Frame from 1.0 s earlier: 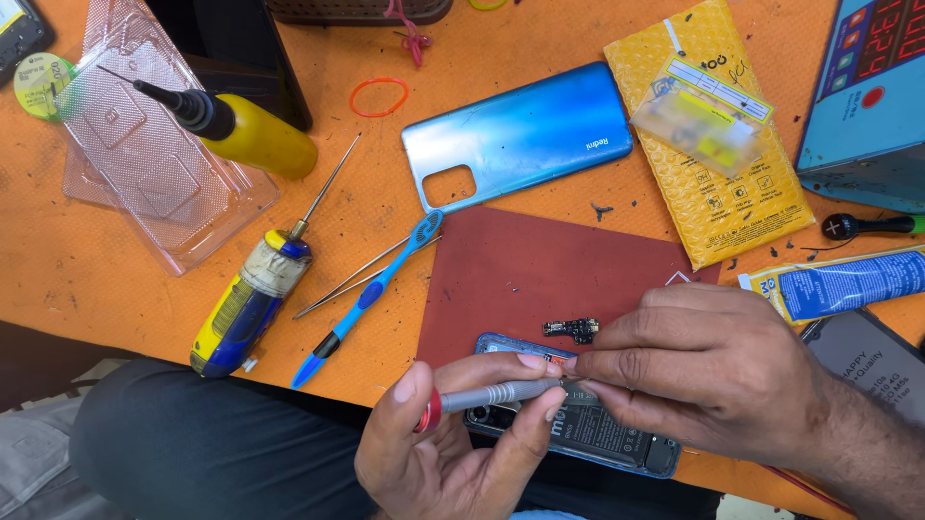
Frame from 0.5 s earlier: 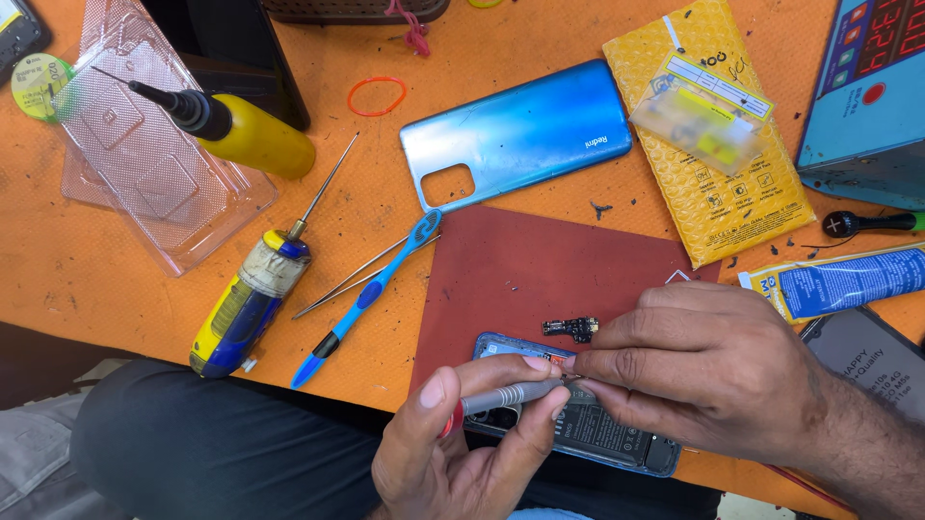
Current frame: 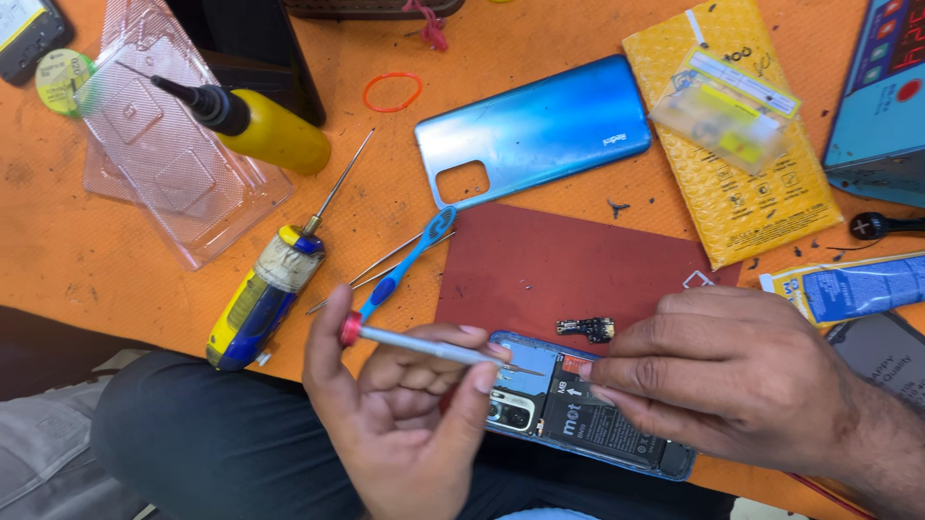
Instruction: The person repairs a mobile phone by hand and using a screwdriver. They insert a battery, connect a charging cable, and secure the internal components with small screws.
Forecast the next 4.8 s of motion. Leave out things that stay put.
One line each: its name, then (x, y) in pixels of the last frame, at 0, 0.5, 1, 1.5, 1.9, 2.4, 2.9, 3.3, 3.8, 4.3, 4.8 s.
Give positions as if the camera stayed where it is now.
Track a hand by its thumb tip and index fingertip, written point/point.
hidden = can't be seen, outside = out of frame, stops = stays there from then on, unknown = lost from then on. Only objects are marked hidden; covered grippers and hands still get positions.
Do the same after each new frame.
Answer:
silver precision screwdriver with red cap: (434, 348) (388, 365) (393, 367) (444, 434) (472, 450) (456, 448) (456, 434) (470, 454) (470, 482) (456, 375) (544, 389)
left hand: (480, 373)/(340, 302) (428, 382)/(313, 322) (434, 388)/(319, 330) (473, 404)/(443, 393) (518, 490)/(517, 472) (505, 459)/(482, 446) (493, 436)/(454, 455) (494, 449)/(495, 487) (504, 504)/(500, 518) (514, 383)/(384, 361) (593, 383)/(507, 358)
right hand: (604, 391)/(601, 368) (616, 409)/(589, 382) (614, 408)/(594, 384) (621, 414)/(591, 381) (619, 409)/(589, 382) (621, 413)/(588, 385) (626, 415)/(591, 387) (625, 415)/(592, 387) (626, 420)/(594, 389) (627, 366)/(624, 333) (620, 373)/(619, 338)

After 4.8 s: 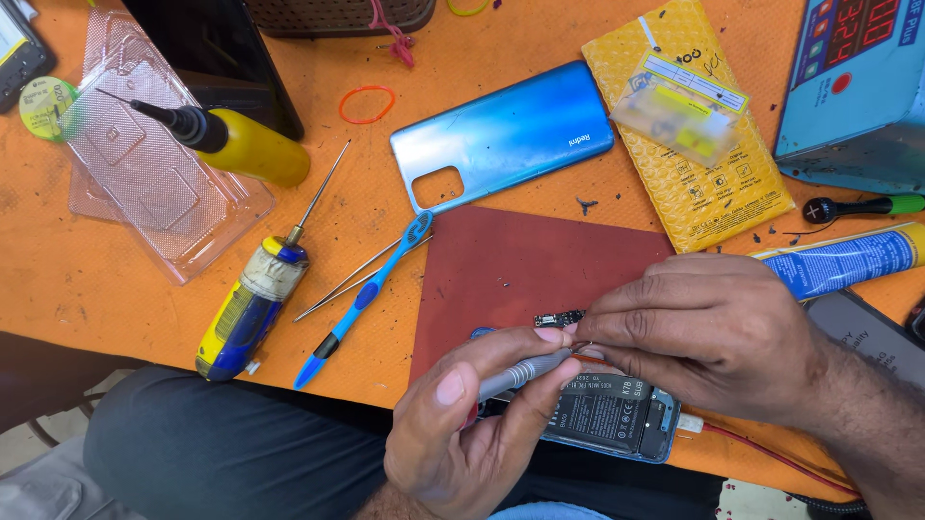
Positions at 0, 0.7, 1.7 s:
silver precision screwdriver with red cap: (515, 376) (530, 372) (412, 408)
left hand: (565, 370)/(473, 343) (573, 364)/(510, 354) (476, 385)/(451, 358)
right hand: (593, 362)/(590, 328) (593, 355)/(588, 330) (735, 426)/(734, 375)

